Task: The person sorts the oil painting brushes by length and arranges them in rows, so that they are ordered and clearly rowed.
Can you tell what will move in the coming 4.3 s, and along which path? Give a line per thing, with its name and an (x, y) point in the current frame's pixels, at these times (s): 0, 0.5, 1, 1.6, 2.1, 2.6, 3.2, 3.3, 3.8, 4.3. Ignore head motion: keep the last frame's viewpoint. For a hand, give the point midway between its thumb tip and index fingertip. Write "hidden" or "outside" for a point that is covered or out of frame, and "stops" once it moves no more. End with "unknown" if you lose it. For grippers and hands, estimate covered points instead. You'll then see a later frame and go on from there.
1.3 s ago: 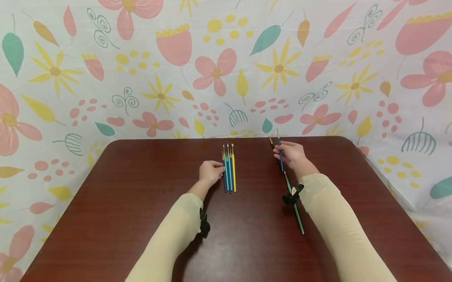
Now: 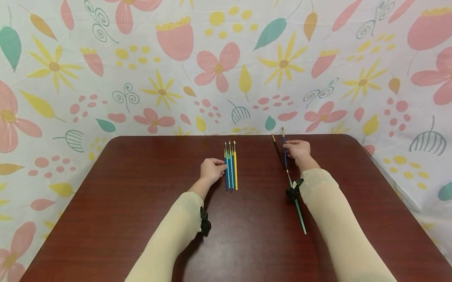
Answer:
right hand: (292, 143) (291, 144) (290, 146) (290, 146) (291, 146) (293, 145) (286, 142) (283, 142) (267, 139) (254, 138)

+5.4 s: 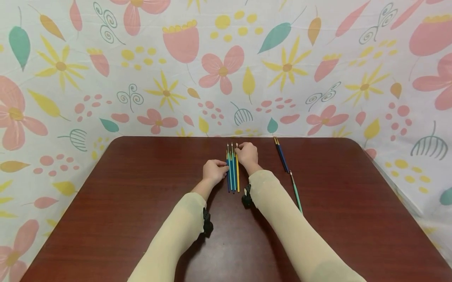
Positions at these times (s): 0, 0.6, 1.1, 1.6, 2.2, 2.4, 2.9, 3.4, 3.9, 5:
long yellow paintbrush: (238, 168) (245, 168) (246, 166) (249, 158) (254, 161) (255, 162) (258, 160) (264, 161) (273, 164) (284, 170)
right hand: (245, 147) (246, 153) (246, 151) (247, 141) (252, 137) (254, 136) (259, 137) (266, 136) (276, 137) (291, 143)

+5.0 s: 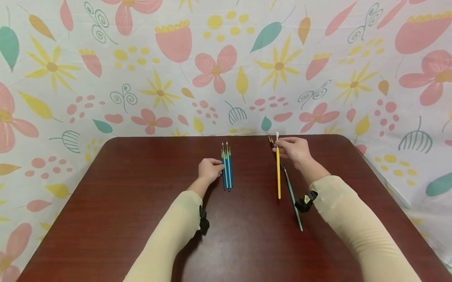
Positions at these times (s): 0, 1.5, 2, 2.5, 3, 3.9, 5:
long yellow paintbrush: (278, 166) (284, 186) (288, 190) (290, 195) (293, 199) (295, 201) (296, 204)
right hand: (284, 140) (292, 160) (292, 164) (291, 168) (292, 171) stops

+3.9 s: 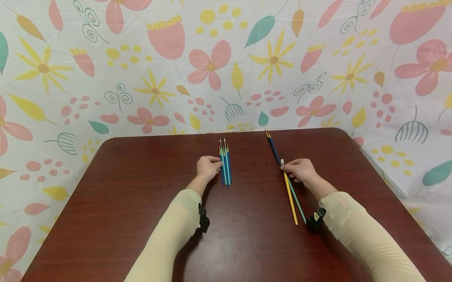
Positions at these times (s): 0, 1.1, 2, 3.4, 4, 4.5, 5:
long yellow paintbrush: (290, 192) (291, 195) (280, 169) stops
long green paintbrush: (295, 194) (294, 194) (287, 182) stops
right hand: (290, 168) (292, 165) (288, 155) (260, 143) (252, 140) (244, 140) (240, 140)

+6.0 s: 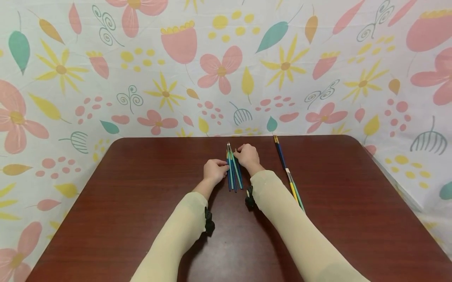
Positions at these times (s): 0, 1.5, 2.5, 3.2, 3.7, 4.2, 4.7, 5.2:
short blue paintbrush: (239, 167) (252, 156) (270, 160) (278, 158) (284, 156) (288, 150) stops
right hand: (243, 152) (253, 145) (271, 142) (280, 140) (287, 140) (294, 136) (298, 133) (296, 136)

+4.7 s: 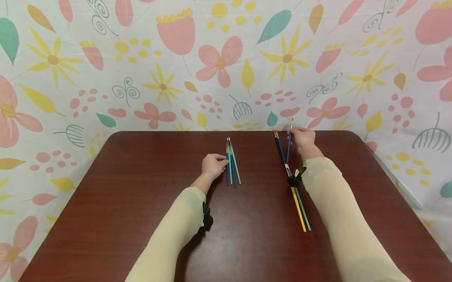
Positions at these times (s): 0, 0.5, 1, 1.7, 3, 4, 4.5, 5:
short blue paintbrush: (290, 142) (288, 143) (285, 146) stops
right hand: (299, 128) (296, 131) (292, 134) (293, 135) (289, 132) (267, 130) (253, 133) (246, 135)

